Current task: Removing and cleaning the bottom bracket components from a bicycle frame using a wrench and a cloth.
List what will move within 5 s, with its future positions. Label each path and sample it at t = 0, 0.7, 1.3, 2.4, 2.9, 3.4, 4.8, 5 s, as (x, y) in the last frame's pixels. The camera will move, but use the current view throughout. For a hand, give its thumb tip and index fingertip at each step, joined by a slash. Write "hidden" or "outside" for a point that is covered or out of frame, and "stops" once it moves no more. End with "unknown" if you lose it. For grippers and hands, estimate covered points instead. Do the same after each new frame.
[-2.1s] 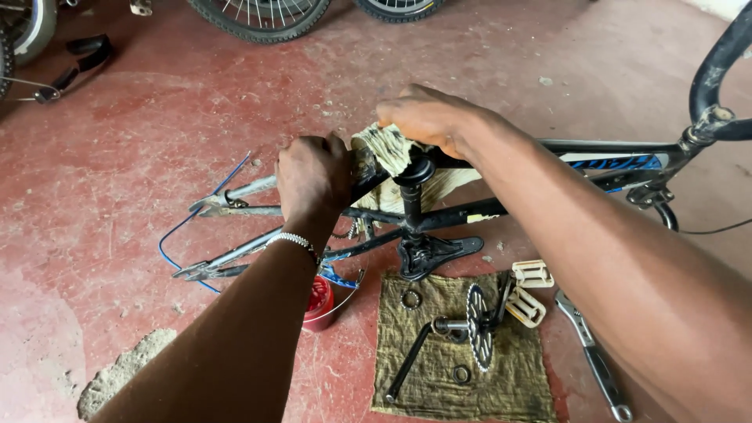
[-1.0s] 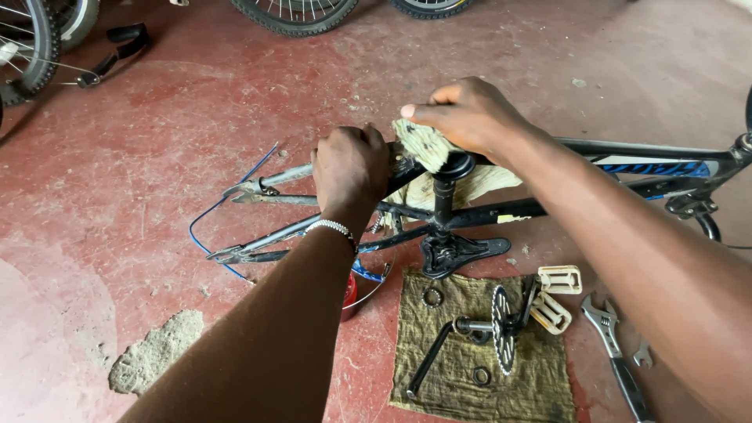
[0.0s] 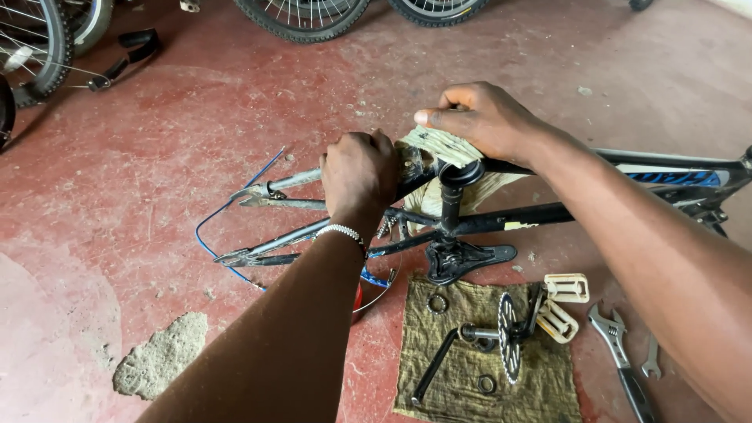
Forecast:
cream cleaning rag: (442, 148) (440, 160) (440, 155) (424, 167) (428, 195) (433, 158) (423, 186) (425, 197)
right hand: (425, 119)/(443, 132) (413, 126)/(436, 132) (437, 109)/(465, 138) (419, 131)/(447, 135) (448, 129)/(456, 137) (427, 144)/(437, 132) (416, 141)/(439, 140) (426, 138)/(445, 139)

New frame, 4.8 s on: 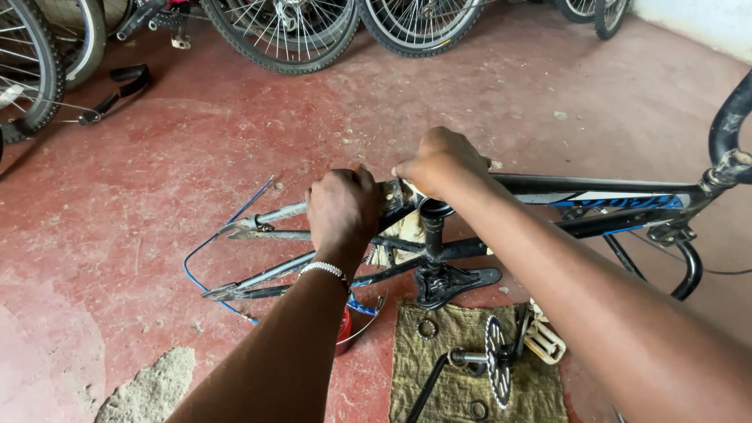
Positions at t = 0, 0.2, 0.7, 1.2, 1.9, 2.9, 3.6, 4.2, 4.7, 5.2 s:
cream cleaning rag: (407, 214) (409, 226) (412, 195) (410, 199) (402, 227) (408, 207) (405, 218) (409, 210) (408, 222) (408, 208)
right hand: (399, 171)/(421, 169) (408, 169)/(427, 169) (397, 167)/(417, 157) (405, 171)/(421, 163) (411, 127)/(417, 132) (387, 162)/(404, 157) (407, 136)/(405, 141) (397, 142)/(416, 147) (404, 139)/(411, 161) (392, 141)/(404, 139)

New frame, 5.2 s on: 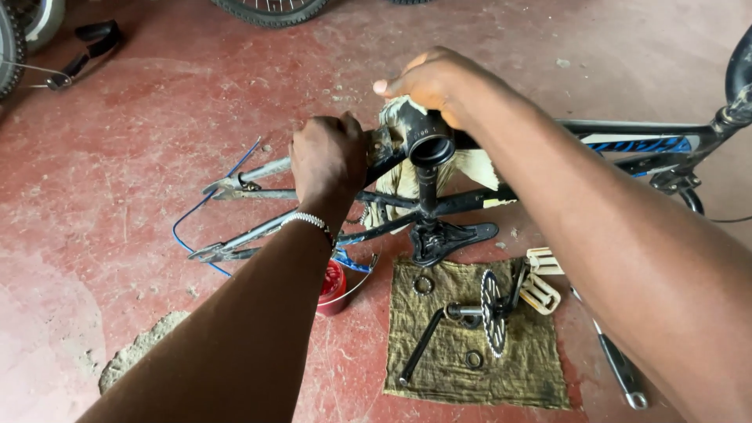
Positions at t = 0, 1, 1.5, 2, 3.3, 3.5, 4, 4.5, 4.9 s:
cream cleaning rag: (399, 167) (393, 187) (396, 188) (394, 173) (393, 175) (396, 174) (391, 195) (393, 191) (393, 183)
right hand: (380, 95)/(393, 94) (418, 110)/(413, 126) (409, 115)/(408, 122) (386, 112)/(395, 107) (390, 100)/(395, 102) (397, 93)/(419, 105) (406, 117)/(417, 137) (419, 120)/(416, 124) (410, 112)/(419, 106)

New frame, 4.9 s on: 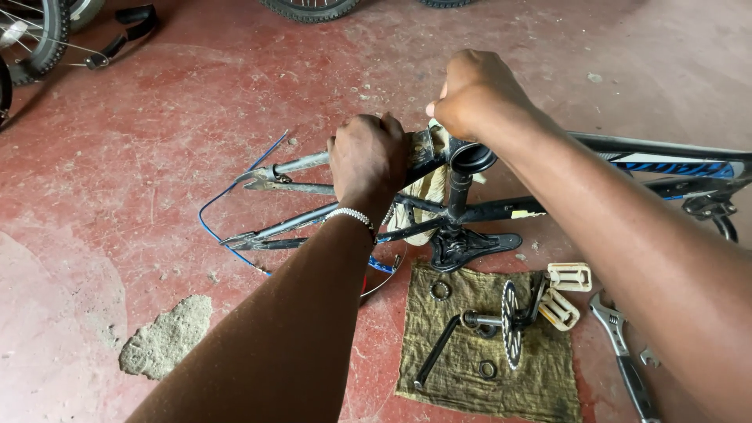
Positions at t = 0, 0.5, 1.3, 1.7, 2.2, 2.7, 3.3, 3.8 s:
cream cleaning rag: (425, 183) (425, 181) (429, 179) (429, 176) (487, 95) (648, 272) outside (582, 416)
left hand: (386, 122)/(386, 157) (386, 121)/(386, 158) (389, 122)/(389, 155) (389, 121)/(388, 150) (391, 121)/(383, 148) (601, 291)/(588, 199) (544, 322)/(540, 333) (640, 346)/(608, 323)
right hand: (449, 114)/(458, 109) (437, 99)/(447, 105) (429, 111)/(427, 112) (430, 103)/(428, 122) (526, 43)/(509, 51) (721, 171)/(640, 207) (730, 367)/(684, 365) (626, 362)/(586, 352)

